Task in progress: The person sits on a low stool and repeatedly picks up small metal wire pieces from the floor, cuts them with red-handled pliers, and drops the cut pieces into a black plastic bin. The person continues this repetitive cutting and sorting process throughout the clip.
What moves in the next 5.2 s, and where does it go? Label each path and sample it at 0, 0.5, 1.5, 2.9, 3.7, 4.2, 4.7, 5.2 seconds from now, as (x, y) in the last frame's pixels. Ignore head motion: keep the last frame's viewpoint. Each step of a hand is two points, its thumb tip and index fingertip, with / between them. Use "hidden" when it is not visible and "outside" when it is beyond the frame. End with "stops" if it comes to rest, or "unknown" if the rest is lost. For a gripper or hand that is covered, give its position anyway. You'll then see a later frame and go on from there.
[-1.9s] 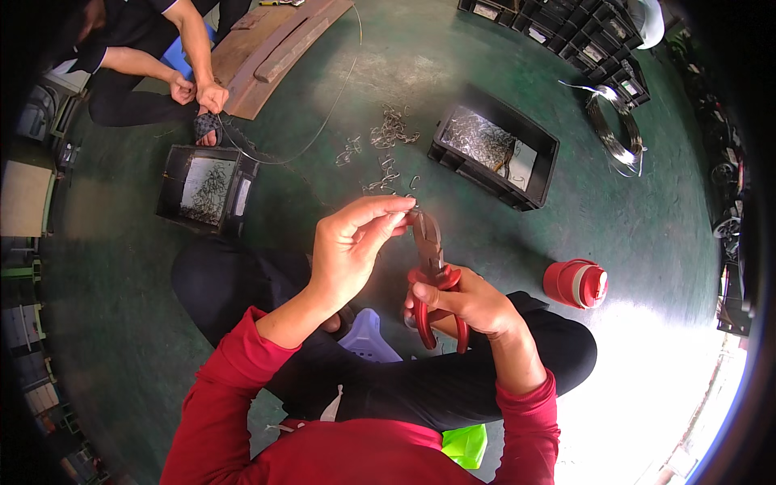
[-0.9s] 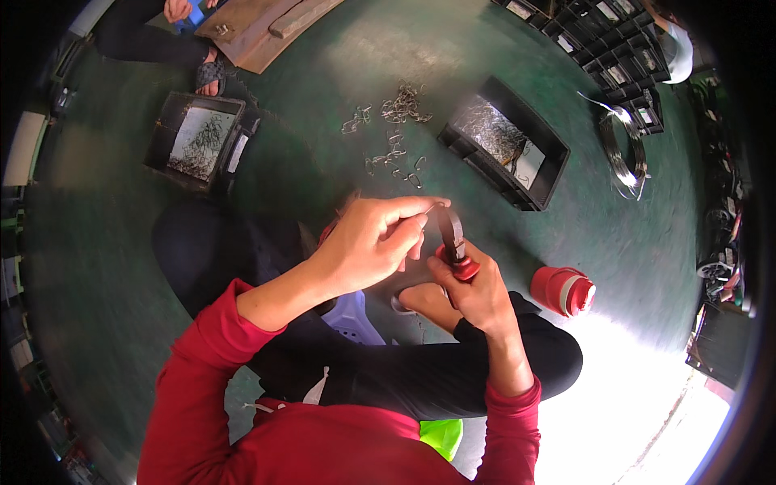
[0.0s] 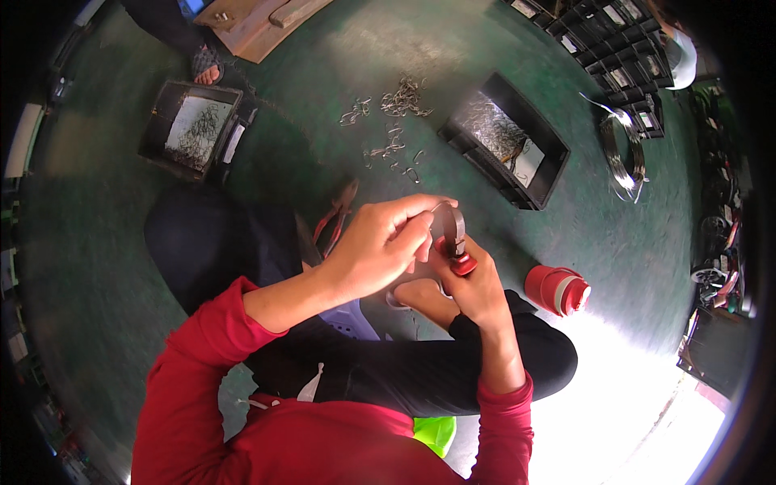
red-handled combination pliers: (460, 255) (462, 283) (468, 266) (468, 253) (464, 258) (468, 258) (466, 254) (460, 250)
small bent wire piece: hidden hidden (431, 148) (454, 190) (445, 205) (444, 212) (444, 211) (413, 148)
left hand: (428, 219)/(448, 206) (513, 124)/(505, 110) (431, 143)/(430, 144) (439, 191)/(452, 181) (429, 200)/(446, 207) (425, 219)/(439, 213) (425, 223)/(435, 215) (413, 153)/(428, 158)
right hand: (431, 262)/(441, 254) (460, 284)/(477, 273) (464, 274)/(474, 262) (442, 277)/(445, 254) (437, 269)/(443, 257) (439, 256)/(457, 249) (443, 245)/(459, 239) (435, 259)/(435, 252)

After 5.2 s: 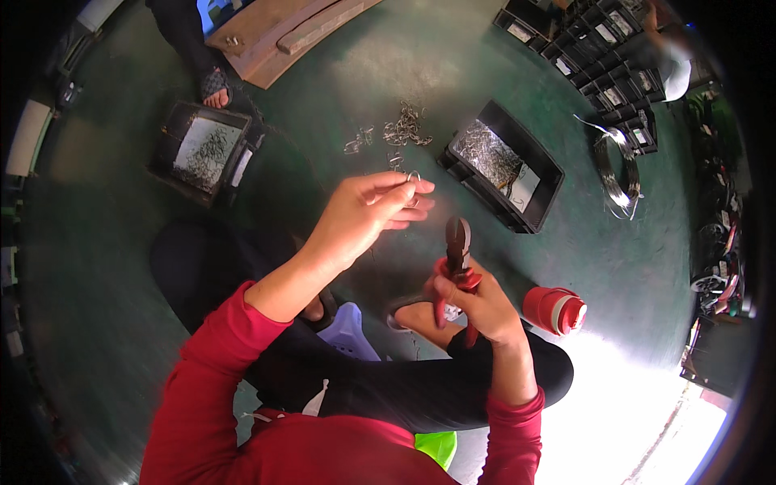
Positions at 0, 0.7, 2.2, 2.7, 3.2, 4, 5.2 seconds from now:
red-handled combination pliers: (457, 274) (441, 279) (457, 273) (461, 265) (478, 247) (503, 188) (455, 166)
small bent wire piece: (413, 182) (432, 204) (438, 216) (426, 218) (422, 209) (447, 126) (398, 99)
left hand: (413, 187)/(427, 190) (421, 194)/(443, 184) (407, 225)/(436, 201) (411, 226)/(430, 218) (410, 216)/(426, 210) (425, 132)/(440, 115) (381, 91)/(410, 94)
right hand: (434, 283)/(433, 276) (424, 285)/(409, 294) (437, 281)/(441, 272) (449, 269)/(466, 261) (480, 255)/(489, 235) (508, 205)/(520, 181) (434, 186)/(437, 173)

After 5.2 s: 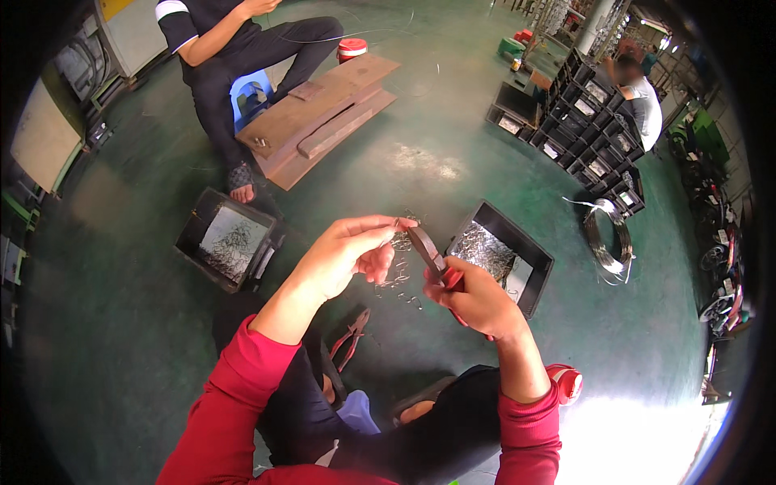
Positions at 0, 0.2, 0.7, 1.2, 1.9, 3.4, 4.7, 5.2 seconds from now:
red-handled combination pliers: (446, 274) (440, 268) (439, 272) (438, 266) (438, 261) (482, 362) (495, 367) (478, 351)
left hand: (390, 224)/(411, 223) (383, 223)/(399, 219) (387, 231)/(405, 227) (386, 233)/(409, 228) (389, 229)/(410, 220) (441, 270)/(438, 266) (407, 310)/(407, 306) (456, 251)/(459, 244)
right hand: (430, 291)/(433, 280) (424, 287)/(427, 275) (422, 291)/(427, 282) (415, 281)/(432, 277) (417, 258)/(433, 254) (484, 369)/(491, 358) (501, 372)/(502, 359) (479, 356)/(487, 348)

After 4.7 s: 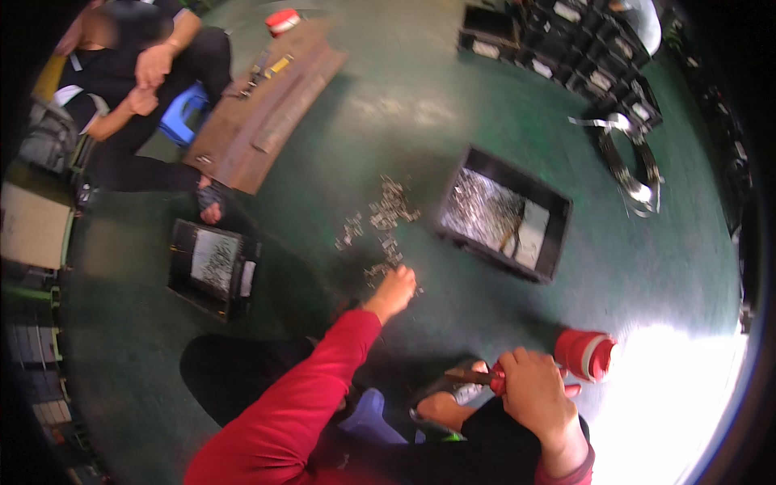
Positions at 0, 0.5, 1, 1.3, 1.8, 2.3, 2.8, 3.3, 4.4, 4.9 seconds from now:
red-handled combination pliers: (497, 381) (474, 364) (453, 356) (460, 337) (462, 354) (453, 272) (420, 305) (428, 310) (413, 315) (411, 316)
small bent wire piece: hidden (428, 241) (367, 262) (353, 256) (374, 248) (297, 222) (276, 221) (314, 242) (343, 252) (343, 253)
left hand: (410, 294)/(409, 290) (421, 248)/(423, 238) (359, 272)/(361, 263) (346, 268)/(348, 257) (369, 257)/(389, 236) (302, 233)/(311, 209) (277, 234)/(294, 225) (298, 250)/(323, 246) (317, 265)/(348, 254) (320, 270)/(349, 260)
right hand: (507, 385)/(506, 371) (474, 372)/(486, 359) (451, 364)/(462, 350) (458, 348)/(468, 331) (460, 366)/(469, 349) (420, 283)/(431, 281) (387, 320)/(387, 305) (412, 344)/(411, 319) (392, 344)/(397, 313) (388, 348)/(396, 321)

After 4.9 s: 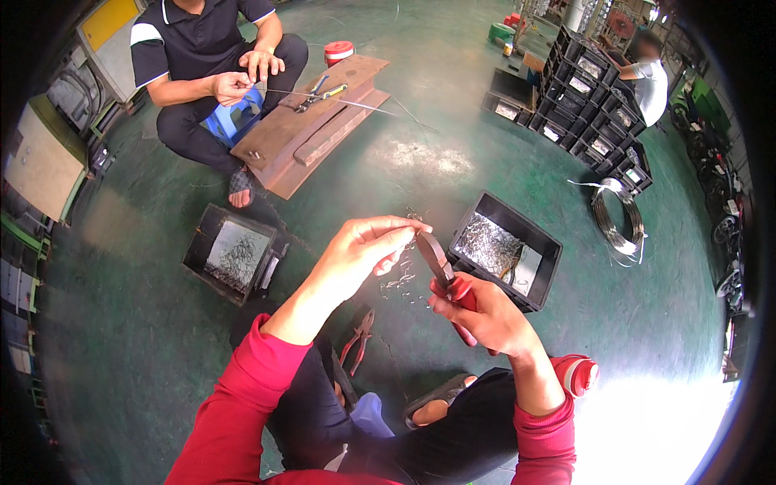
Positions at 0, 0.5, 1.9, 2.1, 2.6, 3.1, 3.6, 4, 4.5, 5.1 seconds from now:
red-handled combination pliers: (453, 286) (455, 286) (465, 273) (465, 269) (456, 296) (446, 285) (456, 282) (463, 272) (458, 284) (430, 285)
small bent wire piece: (418, 230) (418, 232) (435, 235) (433, 232) (394, 197) (424, 214) (434, 217) (424, 219) (414, 243) (407, 203)
left hand: (409, 234)/(425, 234) (408, 236)/(425, 235) (420, 247)/(438, 228) (424, 242)/(446, 226) (393, 207)/(402, 196) (407, 211)/(418, 198) (418, 221)/(431, 207) (406, 220)/(418, 214) (404, 244)/(410, 235) (393, 199)/(397, 189)
right hand: (437, 306)/(438, 293) (438, 305)/(439, 294) (447, 271)/(463, 265) (448, 274)/(462, 266) (442, 317)/(438, 304) (430, 294)/(419, 289) (436, 289)/(432, 292) (451, 283)/(467, 270) (452, 289)/(468, 274) (411, 291)/(405, 294)

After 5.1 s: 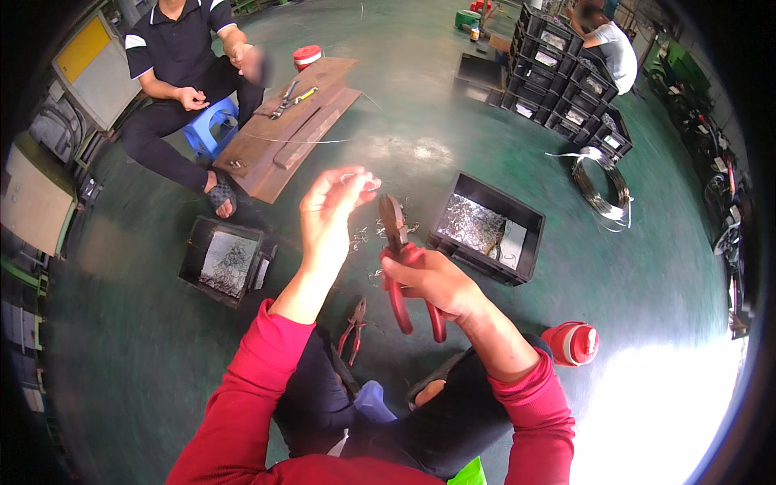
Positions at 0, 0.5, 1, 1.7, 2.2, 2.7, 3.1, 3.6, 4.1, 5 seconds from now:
red-handled combination pliers: (404, 258) (395, 251) (403, 253) (462, 251) (465, 250) (444, 230) (431, 228) (439, 224) (443, 221) (470, 253)
long-nose pliers with red and black handles: (354, 329) (354, 329) (354, 329) (353, 325) (375, 307) (369, 233) (365, 230) (365, 234) (362, 235) (363, 330)
small bent wire piece: (370, 182) (373, 179) (380, 181) (446, 182) (445, 179) (420, 158) (408, 158) (410, 159) (411, 162) hidden
left hand: (356, 180)/(359, 170) (363, 182)/(366, 173) (372, 182)/(375, 174) (365, 345)/(345, 323) (383, 309)/(378, 309) (380, 251)/(385, 234) (374, 250)/(379, 232) (377, 258)/(383, 240) (374, 258)/(380, 242) (371, 342)/(354, 321)
right hand: (385, 265)/(383, 270) (375, 249)/(370, 261) (383, 245)/(375, 266) (447, 241)/(443, 255) (451, 231)/(440, 249) (420, 218)/(427, 238) (407, 217)/(416, 236) (416, 220)/(438, 224) (421, 220)/(446, 221) (469, 230)/(447, 259)

